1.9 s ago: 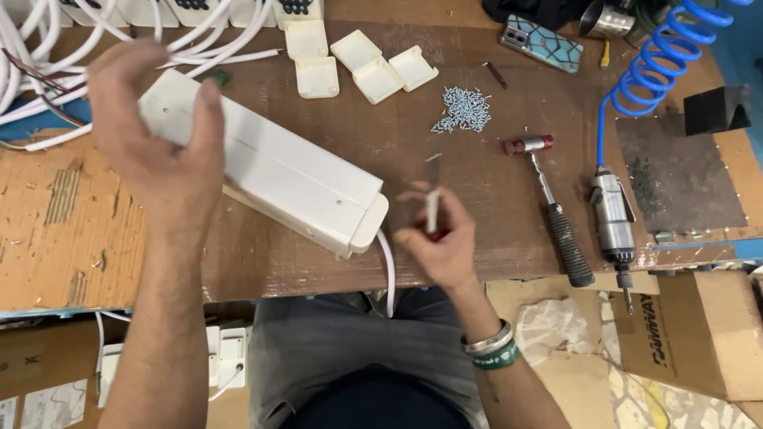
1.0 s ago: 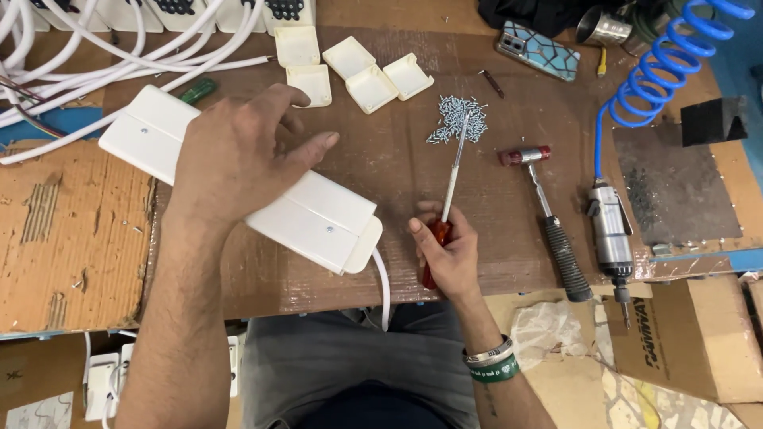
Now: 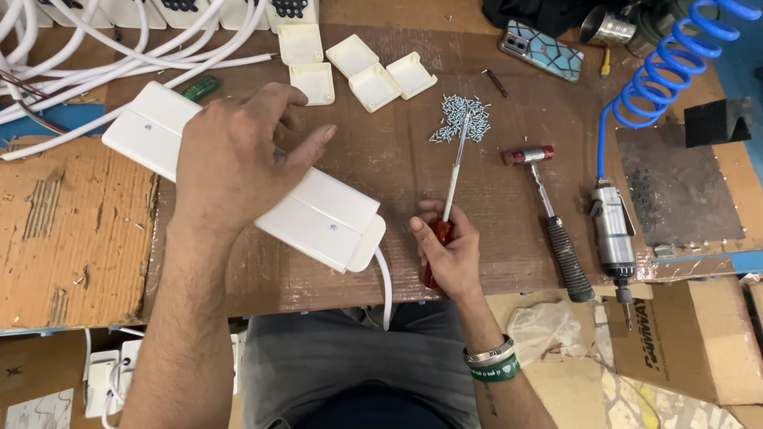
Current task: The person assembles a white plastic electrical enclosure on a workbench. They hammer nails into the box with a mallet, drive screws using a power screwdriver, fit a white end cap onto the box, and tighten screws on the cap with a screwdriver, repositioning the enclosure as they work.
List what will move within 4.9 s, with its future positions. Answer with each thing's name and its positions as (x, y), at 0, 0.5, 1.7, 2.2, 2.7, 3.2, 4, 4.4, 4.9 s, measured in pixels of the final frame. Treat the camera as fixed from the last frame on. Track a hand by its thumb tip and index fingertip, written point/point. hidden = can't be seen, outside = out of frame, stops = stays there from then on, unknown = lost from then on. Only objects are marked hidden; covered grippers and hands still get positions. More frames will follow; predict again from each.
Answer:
white plastic electrical enclosure: (242, 176) (242, 177) (246, 168) (246, 167) (239, 176) (250, 178) (255, 185) (266, 187) (262, 184)
red-handled screwdriver: (449, 200) (449, 201) (449, 195) (480, 171) (489, 237) (466, 294) (472, 283) stops
left hand: (315, 127)/(297, 109) (316, 129)/(298, 112) (308, 111)/(300, 112) (305, 133)/(293, 125) (365, 185)/(346, 152) (366, 268)/(387, 200) (215, 102)/(168, 80) (222, 103)/(179, 84) (224, 103)/(179, 79)
right hand: (414, 226)/(424, 204) (414, 227)/(424, 205) (419, 214)/(426, 202) (440, 214)/(448, 208) (508, 284)/(513, 250) (501, 336)/(503, 299) (505, 314)/(504, 290) (509, 299)/(524, 282) (505, 325)/(510, 295)

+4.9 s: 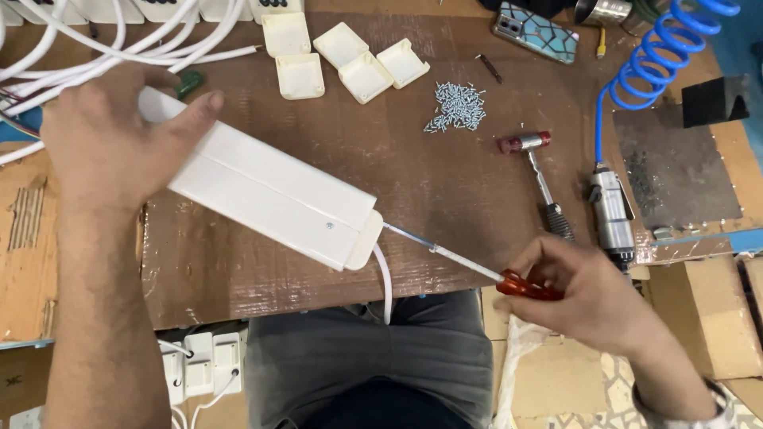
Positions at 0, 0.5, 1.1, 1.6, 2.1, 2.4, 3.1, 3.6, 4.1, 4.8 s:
white plastic electrical enclosure: (254, 179) (256, 183) (257, 184) (257, 182) (256, 176) (257, 176) (256, 179) (255, 177) (251, 175) (270, 164)
red-handled screwdriver: (479, 267) (478, 269) (487, 263) (487, 261) (487, 252) (486, 261) (478, 269) (484, 265) (481, 264) (490, 271)
left hand: (208, 96)/(159, 73) (200, 100)/(157, 79) (201, 99)/(156, 79) (200, 98)/(152, 75) (196, 93)/(148, 72) (194, 89)/(145, 70) (196, 94)/(143, 67) (189, 92)/(147, 68) (190, 89)/(143, 65) (203, 53)/(178, 32)
right hand: (508, 310)/(512, 280) (508, 303)/(506, 283) (512, 294)/(518, 265) (515, 288)/(520, 260) (519, 280)/(521, 256) (510, 297)/(517, 271) (509, 289)/(503, 271) (510, 290)/(505, 277) (506, 286)/(505, 268) (518, 314)/(514, 276)

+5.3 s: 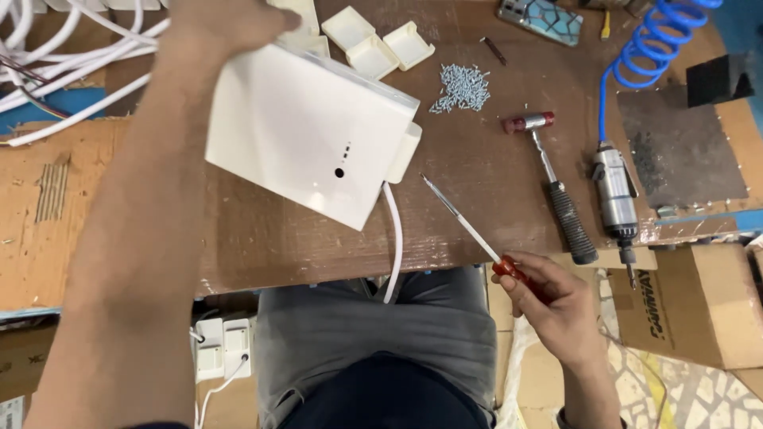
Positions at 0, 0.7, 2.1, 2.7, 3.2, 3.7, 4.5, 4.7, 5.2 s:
white plastic electrical enclosure: (304, 133) (321, 159) (314, 188) (316, 187) (318, 189) (317, 185) (315, 187) (317, 186) (303, 176)
red-handled screwdriver: (486, 247) (493, 255) (475, 287) (476, 284) (484, 273) (474, 283) (479, 282) (466, 286) (468, 277)
left hand: (290, 24)/(264, 4) (296, 79)/(273, 77) (313, 94)/(273, 77) (313, 97)/(270, 81) (315, 97)/(272, 79) (313, 93)/(272, 78) (313, 96)/(265, 79) (313, 103)/(284, 75) (278, 159)/(231, 126)
right hand: (505, 284)/(506, 256) (511, 292)/(512, 262) (506, 312)/(502, 308) (498, 312)/(498, 303) (502, 300)/(512, 281) (498, 303)/(497, 307) (503, 300)/(504, 291) (492, 311)/(489, 305) (494, 300)/(487, 296)

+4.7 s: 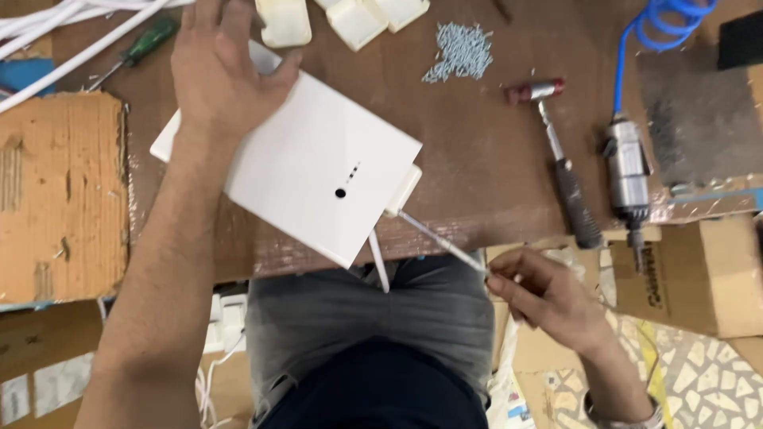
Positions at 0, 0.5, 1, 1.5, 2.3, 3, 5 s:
white plastic electrical enclosure: (305, 155) (289, 145) (292, 143) (291, 146) (290, 146) (295, 147) (302, 125)
red-handled screwdriver: (469, 260) (471, 251) (484, 233) (483, 235) (480, 235) (473, 234) hidden
left hand: (294, 57)/(258, 24) (258, 125)/(201, 89) (267, 121)/(213, 91) (253, 121)/(214, 90) (245, 118)/(209, 91) (253, 121)/(216, 96) (246, 111)/(190, 75)
right hand: (495, 286)/(492, 280) (498, 275)/(491, 271) (507, 252)/(507, 251) (508, 247)/(501, 253) (509, 249)/(497, 256) (499, 262)/(501, 252) unknown

